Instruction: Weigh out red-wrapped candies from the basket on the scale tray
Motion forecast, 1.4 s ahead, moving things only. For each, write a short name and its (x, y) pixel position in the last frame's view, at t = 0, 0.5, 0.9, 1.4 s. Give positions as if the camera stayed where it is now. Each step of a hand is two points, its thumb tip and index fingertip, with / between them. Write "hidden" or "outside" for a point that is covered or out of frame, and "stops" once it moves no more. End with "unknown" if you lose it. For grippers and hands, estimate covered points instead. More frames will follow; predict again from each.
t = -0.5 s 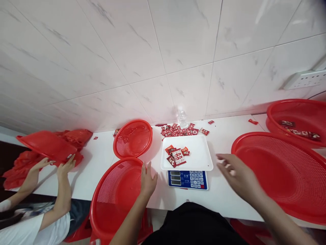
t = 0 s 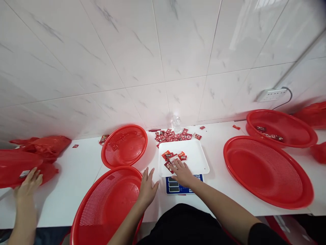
large red-and-white candy packet: (175, 162) (178, 168) (178, 178) (170, 185)
left hand: (155, 181)/(153, 169) (151, 185)/(150, 174) (162, 183)/(162, 173) (170, 187)/(173, 184)
right hand: (171, 178)/(169, 165) (178, 179)/(176, 172) (182, 174)/(179, 172) (174, 183)/(174, 186)

